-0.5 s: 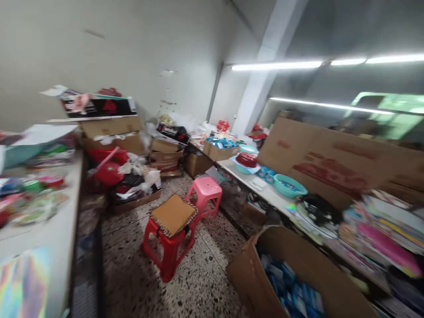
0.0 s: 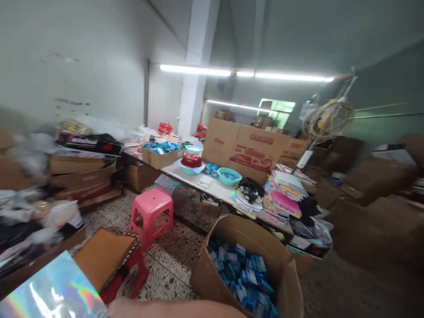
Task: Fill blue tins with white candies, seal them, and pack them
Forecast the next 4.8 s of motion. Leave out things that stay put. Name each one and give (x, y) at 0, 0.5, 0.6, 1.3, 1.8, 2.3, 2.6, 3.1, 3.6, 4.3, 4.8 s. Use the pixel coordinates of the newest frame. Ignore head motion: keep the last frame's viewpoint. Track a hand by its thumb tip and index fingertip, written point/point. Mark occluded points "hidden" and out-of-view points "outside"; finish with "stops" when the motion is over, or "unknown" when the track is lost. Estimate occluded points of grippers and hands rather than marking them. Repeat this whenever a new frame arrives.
holographic sticker sheet: hidden (157, 273) (152, 282) outside outside outside outside hidden hidden hidden hidden

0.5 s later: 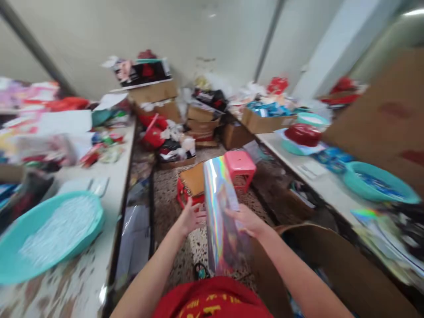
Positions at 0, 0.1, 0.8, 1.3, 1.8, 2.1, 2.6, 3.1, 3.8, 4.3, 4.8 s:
holographic sticker sheet: (224, 215) (219, 217) (187, 230) (168, 233) (158, 256) (145, 288) outside outside outside outside outside
left hand: (196, 200)/(206, 208) (193, 201)/(203, 208) (152, 232)/(149, 220) (117, 249)/(122, 248) (136, 252)/(138, 255) outside outside outside outside outside unknown
right hand: (222, 211)/(217, 210) (224, 209)/(219, 209) (195, 210)/(199, 198) (173, 211)/(177, 210) (152, 228)/(155, 232) (139, 242)/(138, 241) outside outside outside outside unknown

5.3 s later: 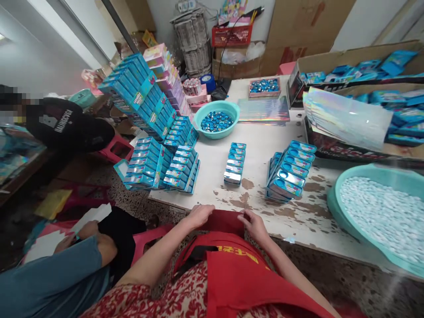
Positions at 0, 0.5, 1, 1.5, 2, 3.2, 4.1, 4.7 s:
holographic sticker sheet: (224, 222) (236, 213) (234, 214) (224, 217) (224, 217) (224, 217) (227, 207) (223, 196)
left hand: (210, 213)/(214, 215) (236, 198)/(235, 202) (237, 197)/(235, 201) (246, 192)/(251, 188) (228, 152)/(224, 159) (229, 188)/(226, 174) (234, 194)/(234, 199) (233, 166)/(234, 170)
right hand: (239, 216)/(239, 218) (245, 199)/(242, 195) (246, 207)/(239, 200) (251, 190)/(251, 193) (237, 154)/(237, 156) (243, 181)/(239, 178) (240, 200)/(238, 203) (238, 162)/(241, 167)

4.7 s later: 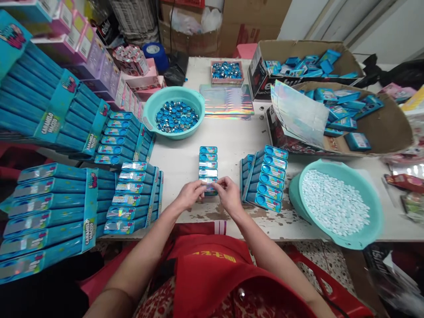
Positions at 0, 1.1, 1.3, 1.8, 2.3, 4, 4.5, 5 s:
holographic sticker sheet: (201, 229) (201, 229) (199, 226) (203, 228) (215, 230) (215, 230) (215, 230) (197, 226)
row of blue tins: (272, 178) (272, 178) (272, 178) (272, 178) (272, 178) (267, 179) (210, 162) (210, 162)
left hand: (208, 187)/(208, 189) (197, 174)/(196, 180) (205, 212)/(204, 215) (205, 212)/(204, 218) (213, 212)/(214, 214) (267, 175)/(258, 159) (187, 168)/(191, 159) (199, 214)/(198, 218)
right hand: (214, 181)/(217, 185) (217, 160)/(220, 155) (217, 195)/(212, 191) (211, 221)/(209, 218) (216, 207)/(219, 210) (277, 180)/(269, 171) (223, 167)/(225, 158) (209, 219)/(206, 210)

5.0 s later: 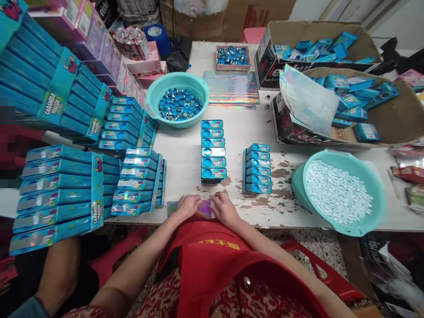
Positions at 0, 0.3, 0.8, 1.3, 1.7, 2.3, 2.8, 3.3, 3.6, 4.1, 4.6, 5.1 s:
left hand: (201, 199)/(200, 204) (207, 199)/(204, 204) (208, 197)/(205, 201) (205, 182)/(207, 181) (198, 170)/(200, 167) (205, 206)/(205, 206) (203, 200)/(203, 204) (213, 205)/(214, 206) (199, 167)/(202, 165) (197, 164)/(197, 158) (198, 202)/(200, 207) (199, 199)/(200, 203)
right hand: (211, 205)/(208, 196) (213, 206)/(211, 197) (217, 206)/(218, 209) (216, 179)/(218, 182) (216, 169)/(222, 168) (221, 196)/(220, 192) (209, 206)/(207, 203) (219, 197)/(220, 201) (216, 163)/(217, 166) (214, 157)/(226, 155) (207, 207)/(203, 201) (205, 204)/(204, 206)

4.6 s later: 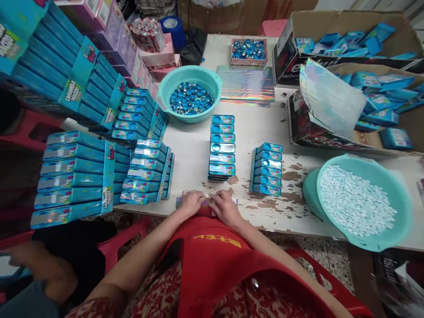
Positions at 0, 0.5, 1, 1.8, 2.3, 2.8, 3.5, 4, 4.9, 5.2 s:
left hand: (203, 199)/(204, 203) (203, 195)/(204, 199) (212, 191)/(213, 196) (213, 154)/(208, 144) (201, 201)/(201, 205) (196, 198)/(197, 200) (209, 171)/(205, 183) (209, 138)/(206, 148) (194, 195)/(195, 199) (195, 194)/(196, 199)
right hand: (211, 204)/(208, 197) (209, 201)/(208, 203) (224, 186)/(223, 188) (223, 145)/(233, 144) (210, 208)/(206, 200) (204, 209)/(201, 206) (226, 167)/(228, 170) (223, 136)/(227, 136) (200, 206)/(196, 201) (200, 202)/(199, 203)

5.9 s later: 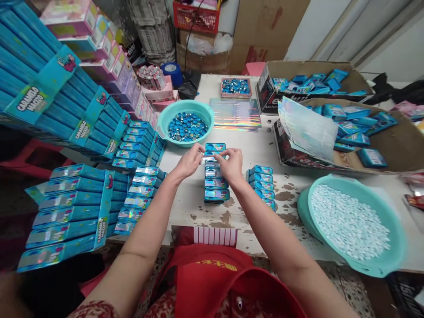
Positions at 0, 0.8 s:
left hand: (202, 154)/(205, 152) (200, 178)/(201, 172)

